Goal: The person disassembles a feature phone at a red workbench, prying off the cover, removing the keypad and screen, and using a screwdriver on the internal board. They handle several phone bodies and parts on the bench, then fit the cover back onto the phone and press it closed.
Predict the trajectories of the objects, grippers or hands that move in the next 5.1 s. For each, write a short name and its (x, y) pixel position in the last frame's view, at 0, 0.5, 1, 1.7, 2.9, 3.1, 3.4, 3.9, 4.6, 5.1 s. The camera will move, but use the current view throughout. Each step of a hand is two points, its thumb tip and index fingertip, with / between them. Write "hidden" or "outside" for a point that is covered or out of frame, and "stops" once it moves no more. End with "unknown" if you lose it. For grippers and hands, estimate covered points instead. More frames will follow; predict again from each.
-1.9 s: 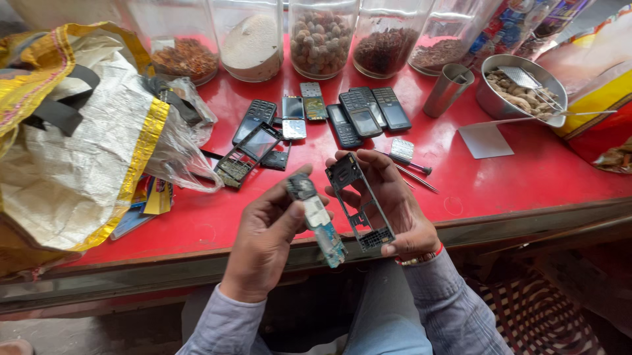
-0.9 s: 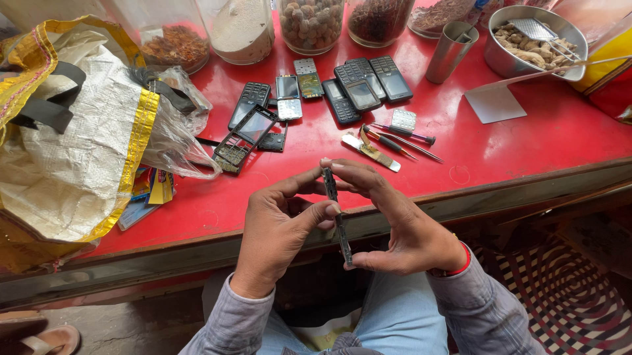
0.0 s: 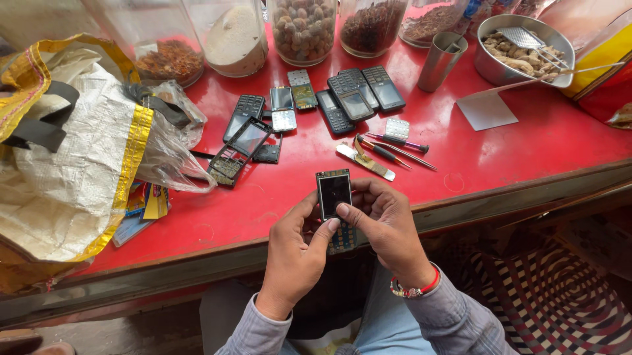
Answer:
phone circuit board with screen: (336, 209) (333, 212) (352, 195) (340, 195) (321, 207) hidden hidden hidden hidden (322, 177)
black phone front cover: (239, 151) (239, 151) (239, 151) (242, 140) (314, 187) (321, 186) (320, 188) (320, 188) (315, 184) (320, 167)
left hand: (331, 226)/(327, 194) (329, 221)/(326, 192) (294, 184)/(279, 159) (250, 161)/(222, 138) (311, 202)/(308, 165) (326, 210)/(314, 165) (325, 215)/(317, 166) (331, 221)/(322, 170) (304, 202)/(307, 171) (295, 188)/(298, 172)
right hand: (341, 207)/(340, 187) (399, 148)/(393, 122) (361, 176)/(355, 165) (355, 166)/(353, 171) (330, 179)/(330, 178) (334, 180)/(332, 177) (337, 181)/(333, 174) (347, 185)/(334, 171) (349, 181)/(342, 165) (351, 170)/(353, 157)

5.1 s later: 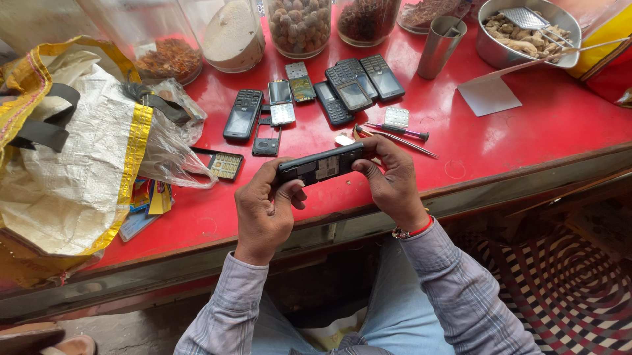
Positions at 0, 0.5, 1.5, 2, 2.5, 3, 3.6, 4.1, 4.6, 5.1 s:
phone circuit board with screen: (323, 169) (330, 164) (335, 165) (340, 166) (338, 164) (319, 170) (322, 182) (324, 184) (325, 184) hidden
black inner phone frame: (322, 169) (330, 164) (335, 165) (339, 166) (338, 164) (318, 170) (315, 182) (318, 182) (319, 185) (300, 179)
black phone front cover: (320, 159) (327, 155) (332, 156) (334, 158) (333, 156) (312, 167) (302, 181) (301, 182) (300, 183) (293, 177)
left hand: (297, 180)/(299, 165) (310, 190)/(303, 147) (323, 195)/(309, 147) (329, 195)/(316, 152) (322, 193)/(307, 145) (319, 192)/(296, 149) (321, 199)/(299, 159) (321, 202)/(302, 165) (318, 198)/(300, 163) (317, 191)/(298, 161)
right hand: (352, 161)/(354, 148) (362, 155)/(355, 135) (367, 152)/(358, 126) (368, 151)/(358, 129) (366, 151)/(359, 130) (335, 186)/(331, 149) (313, 203)/(296, 178) (317, 200)/(303, 187) (317, 198)/(296, 181) (310, 191)/(299, 180)

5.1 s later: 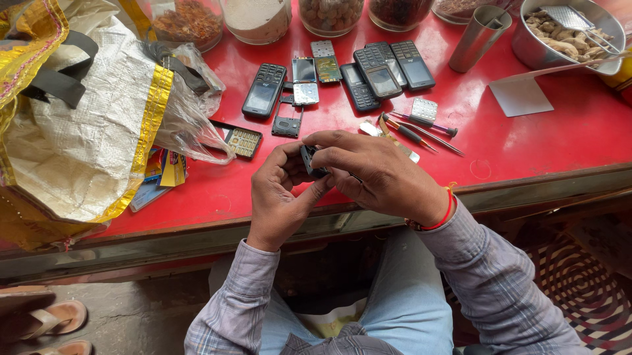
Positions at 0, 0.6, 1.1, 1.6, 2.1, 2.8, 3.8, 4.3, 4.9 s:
black inner phone frame: (318, 164) (334, 171) (338, 163) (333, 153) (326, 155) (324, 133) (382, 134) (371, 137) (373, 137)
black phone front cover: (310, 161) (312, 163) (315, 164) (313, 160) (323, 163) (322, 161) (318, 149) (330, 152) (335, 154)
left hand: (332, 178)/(316, 146) (331, 181)/(316, 152) (332, 182)/(316, 151) (327, 176)/(309, 138) (315, 170)/(300, 135) (308, 165)/(294, 130) (303, 163)/(284, 128) (297, 160)/(296, 131) (305, 164)/(307, 148)
right hand: (329, 178)/(318, 165) (331, 177)/(319, 167) (324, 175)/(325, 154) (322, 173)/(309, 133) (351, 179)/(340, 126) (356, 152)/(350, 138) (387, 150)/(384, 129) (363, 149)/(363, 143) (365, 152)/(364, 145)

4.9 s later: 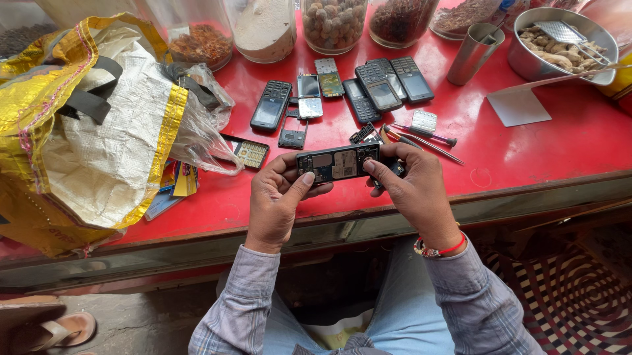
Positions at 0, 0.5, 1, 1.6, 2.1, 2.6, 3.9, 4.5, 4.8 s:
phone circuit board with screen: (339, 165) (336, 161) (324, 154) hidden hidden hidden hidden hidden hidden
black inner phone frame: (375, 148) (373, 146) (366, 145) (337, 174) stops
black phone front cover: (339, 165) (336, 161) (324, 154) (293, 164) (306, 169) (306, 167) (295, 160) (300, 162) (302, 163)
orange and black screwdriver: (402, 140) (402, 140) (402, 140) (402, 140) (402, 140) (402, 140) (411, 134) (331, 167) (326, 168)
left hand: (311, 174)/(312, 159) (307, 171)/(309, 158) (294, 163)/(296, 149) (295, 160)/(290, 145) (306, 167)/(306, 150) (306, 162)/(307, 148) (290, 154)/(291, 144) (297, 153)/(296, 135) (299, 154)/(299, 136)
right hand: (368, 162)/(368, 156) (367, 158)/(367, 153) (365, 155)/(359, 147) (324, 158)/(322, 138) (320, 153)/(313, 147) (325, 149)/(312, 141) (412, 143)/(415, 131) (316, 165)/(324, 148) (314, 164)/(320, 149)

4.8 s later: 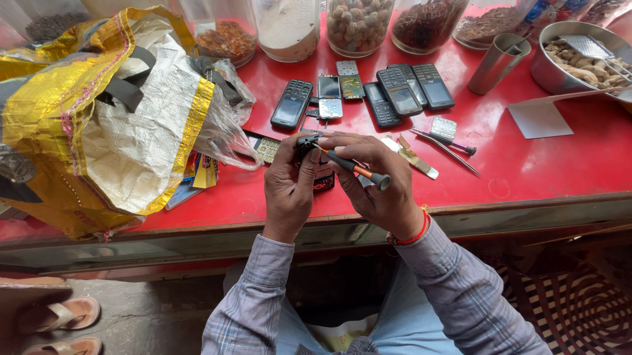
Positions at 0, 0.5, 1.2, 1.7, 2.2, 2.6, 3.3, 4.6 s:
black inner phone frame: (362, 179) (362, 179) (362, 179) (362, 179) (362, 179) (362, 179) (362, 179) (337, 154)
black phone front cover: (318, 163) (317, 163) (319, 164) (318, 164) (318, 166) (313, 163) (314, 159) (294, 162)
orange and black screwdriver: (352, 167) (351, 167) (351, 163) (344, 170) (337, 153) (327, 178) (439, 120) (446, 151)
left hand: (315, 153)/(316, 136) (316, 152)/(316, 135) (317, 154)/(318, 137) (317, 155)/(317, 137) (318, 154)/(318, 138) (314, 153)/(315, 139) (314, 153)/(305, 140) (288, 145)/(284, 135)
right hand: (331, 164)/(339, 149) (333, 164)/(342, 150) (333, 163)/(341, 147) (330, 165)/(338, 153) (325, 153)/(335, 134) (318, 165)/(330, 152) (428, 134)/(437, 124) (346, 180)/(342, 162)

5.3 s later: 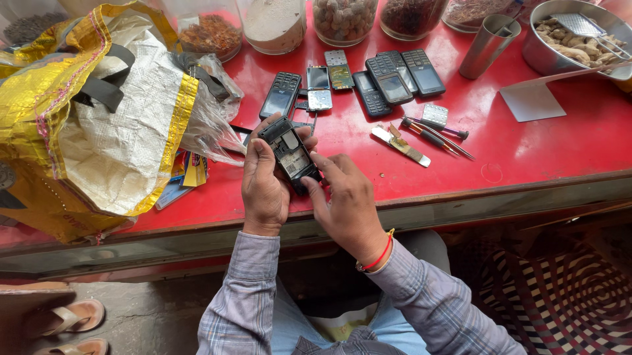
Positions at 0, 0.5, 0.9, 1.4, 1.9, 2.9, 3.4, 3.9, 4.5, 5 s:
phone circuit board with screen: (291, 157) (295, 158) (328, 162) (339, 157) (342, 164) (334, 150) (334, 145) (315, 147) (293, 148) (313, 160)
black inner phone frame: (290, 156) (294, 157) (327, 162) (342, 157) (345, 163) (340, 150) (340, 146) (332, 146) (300, 151) (321, 163)
black phone front cover: (287, 158) (291, 159) (327, 156) (338, 149) (341, 158) (333, 146) (334, 142) (321, 137) (293, 148) (314, 164)
left hand: (254, 138)/(278, 116) (277, 141)/(290, 130) (305, 155)/(301, 129) (314, 160)/(310, 141) (315, 163)/(318, 155) (315, 165)/(308, 135) (316, 162)/(306, 134) (302, 153)/(294, 143) (277, 148)/(263, 142) (317, 179)/(291, 152)
right hand: (304, 182)/(311, 154) (309, 185)/(320, 155) (351, 179)/(353, 165) (362, 156)/(366, 140) (360, 167)/(368, 151) (367, 156)/(356, 125) (364, 155)/(362, 115) (411, 100)/(424, 81) (491, 102)/(499, 99) (450, 124)/(458, 116)

